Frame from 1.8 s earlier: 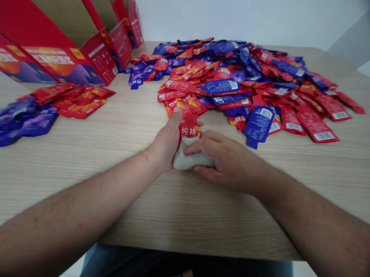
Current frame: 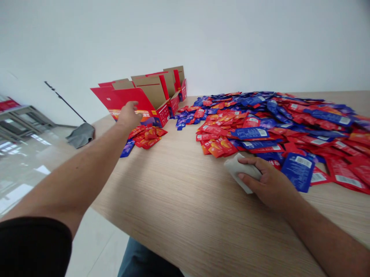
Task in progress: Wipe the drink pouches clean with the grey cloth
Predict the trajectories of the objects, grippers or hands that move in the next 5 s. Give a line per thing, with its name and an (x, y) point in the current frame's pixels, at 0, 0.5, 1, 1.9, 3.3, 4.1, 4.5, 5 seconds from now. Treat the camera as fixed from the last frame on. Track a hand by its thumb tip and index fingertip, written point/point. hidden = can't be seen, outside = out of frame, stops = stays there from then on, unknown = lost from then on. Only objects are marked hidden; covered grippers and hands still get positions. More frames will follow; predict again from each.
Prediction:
grey cloth: (240, 170) (238, 169) (239, 167) (240, 163) (229, 180) (228, 178) (227, 178) (237, 173)
red and orange drink pouch: (215, 148) (215, 148) (215, 153) (216, 160) (214, 168) (220, 182) (219, 179) (223, 188)
left hand: (146, 112)/(141, 106) (192, 143)/(194, 138) (225, 143)/(210, 136) (218, 161)/(213, 143) (211, 156)/(223, 155) (218, 158)/(233, 162) (218, 160)/(232, 161) (222, 163)/(240, 176)
right hand: (240, 173)/(237, 161) (239, 173)/(235, 160) (240, 170)/(236, 158) (241, 167)/(239, 155) (233, 187)/(226, 174) (232, 187)/(223, 174) (230, 185)/(223, 171) (235, 179)/(232, 165)

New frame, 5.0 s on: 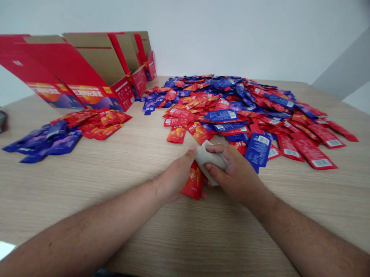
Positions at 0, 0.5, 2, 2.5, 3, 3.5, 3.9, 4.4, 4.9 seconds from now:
grey cloth: (209, 158) (200, 166) (210, 153) (206, 157) (207, 157) (210, 152) (208, 154) (208, 154) (206, 161)
red and orange drink pouch: (195, 177) (192, 172) (194, 169) (194, 171) (193, 172) (194, 169) (193, 171) (193, 170) (193, 175)
left hand: (194, 149)/(212, 161) (186, 143)/(213, 154) (186, 139)/(213, 159) stops
right hand: (207, 165)/(204, 151) (204, 174)/(197, 160) (211, 164)/(205, 150) (210, 165)/(203, 151) (210, 166)/(203, 151) (212, 164)/(205, 150) (210, 167)/(203, 152) stops

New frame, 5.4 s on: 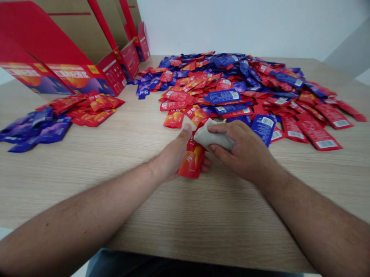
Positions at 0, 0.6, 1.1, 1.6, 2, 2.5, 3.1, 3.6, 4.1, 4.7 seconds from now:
grey cloth: (210, 135) (209, 136) (205, 143) (205, 144) (204, 145) (206, 141) (206, 141) (213, 132) (210, 135) (204, 147)
red and orange drink pouch: (193, 154) (192, 154) (192, 158) (191, 159) (191, 159) (191, 156) (192, 157) (194, 153) (193, 157) (190, 162)
right hand: (211, 149)/(204, 134) (211, 150)/(204, 134) (210, 151)/(202, 136) (209, 152)/(201, 137) (209, 151)/(202, 137) (209, 151)/(202, 136) (210, 150)/(203, 136) (214, 144)/(207, 129) (213, 145)/(207, 130) (207, 156)/(198, 141)

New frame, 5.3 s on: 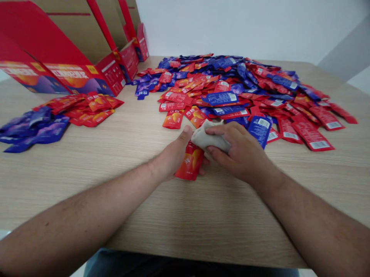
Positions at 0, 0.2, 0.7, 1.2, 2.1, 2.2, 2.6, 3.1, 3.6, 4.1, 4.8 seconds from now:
grey cloth: (207, 136) (206, 138) (211, 133) (201, 148) (200, 152) (202, 146) (199, 148) (189, 172) (199, 161) (199, 161) (201, 147)
red and orange drink pouch: (191, 157) (190, 157) (191, 154) (189, 164) (190, 164) (191, 158) (189, 158) (191, 147) (186, 149) (183, 144) (183, 144)
left hand: (188, 121)/(210, 145) (187, 121)/(211, 143) (187, 120)/(212, 144) (187, 121)/(212, 138) (188, 124)/(207, 131) (188, 124)/(207, 131) (186, 125)/(208, 131) (185, 123)/(205, 130) (183, 123)/(200, 131) (177, 120)/(192, 126) (181, 121)/(198, 124)
right hand: (210, 148)/(203, 133) (210, 147)/(203, 132) (211, 145)/(205, 130) (205, 154)/(198, 139) (202, 160)/(194, 146) (202, 157)/(196, 143) (202, 160)/(191, 149) (198, 176)/(184, 170) (208, 170)/(192, 163) (207, 167)/(194, 158) (207, 157)/(196, 146)

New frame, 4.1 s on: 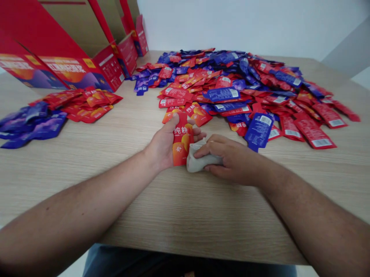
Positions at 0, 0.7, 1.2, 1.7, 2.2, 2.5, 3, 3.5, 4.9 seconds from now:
grey cloth: (199, 158) (202, 144) (197, 145) (206, 132) (198, 147) (193, 161) (210, 130) (207, 131) (196, 149)
red and orange drink pouch: (183, 141) (183, 141) (189, 158) (193, 152) (190, 161) (192, 141) (194, 153) (194, 156) (187, 169)
left hand: (177, 116)/(192, 122) (181, 117)/(198, 121) (182, 118)/(211, 122) (186, 120)/(214, 127) (185, 118)/(215, 126) (183, 118)/(209, 128) (187, 117)/(214, 133) (188, 117)/(212, 134) (186, 111)/(215, 131)
right hand: (207, 164)/(194, 155) (207, 154)/(196, 143) (201, 154)/(193, 141) (206, 145)/(200, 129) (201, 154)/(194, 140) (200, 169)/(186, 159) (210, 144)/(202, 129) (212, 141)/(204, 126) (200, 161)/(189, 149)

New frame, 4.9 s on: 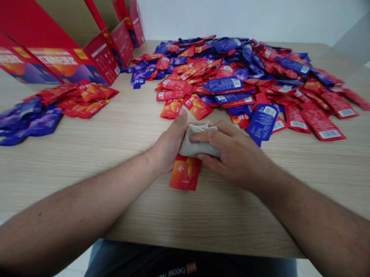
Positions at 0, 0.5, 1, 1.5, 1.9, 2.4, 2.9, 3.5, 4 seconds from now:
grey cloth: (196, 143) (188, 153) (187, 160) (192, 148) (189, 157) (200, 136) (206, 133) (197, 168) (186, 167)
red and orange drink pouch: (186, 164) (179, 142) (181, 146) (180, 153) (183, 160) (190, 160) (191, 161) (181, 147) (183, 143)
left hand: (185, 102)/(216, 124) (163, 96)/(192, 107) (182, 105)/(199, 118) (182, 108)/(205, 123) (187, 107)/(205, 127) (190, 113)/(214, 125) (196, 122)/(209, 129) (182, 120)/(194, 119) (182, 120)/(193, 119)
right hand: (200, 155)/(188, 143) (195, 164)/(183, 151) (196, 169)/(183, 158) (198, 156)/(188, 143) (196, 168)/(183, 157) (203, 148)/(195, 132) (206, 145)/(198, 130) (208, 175)/(192, 171) (194, 172)/(180, 164)

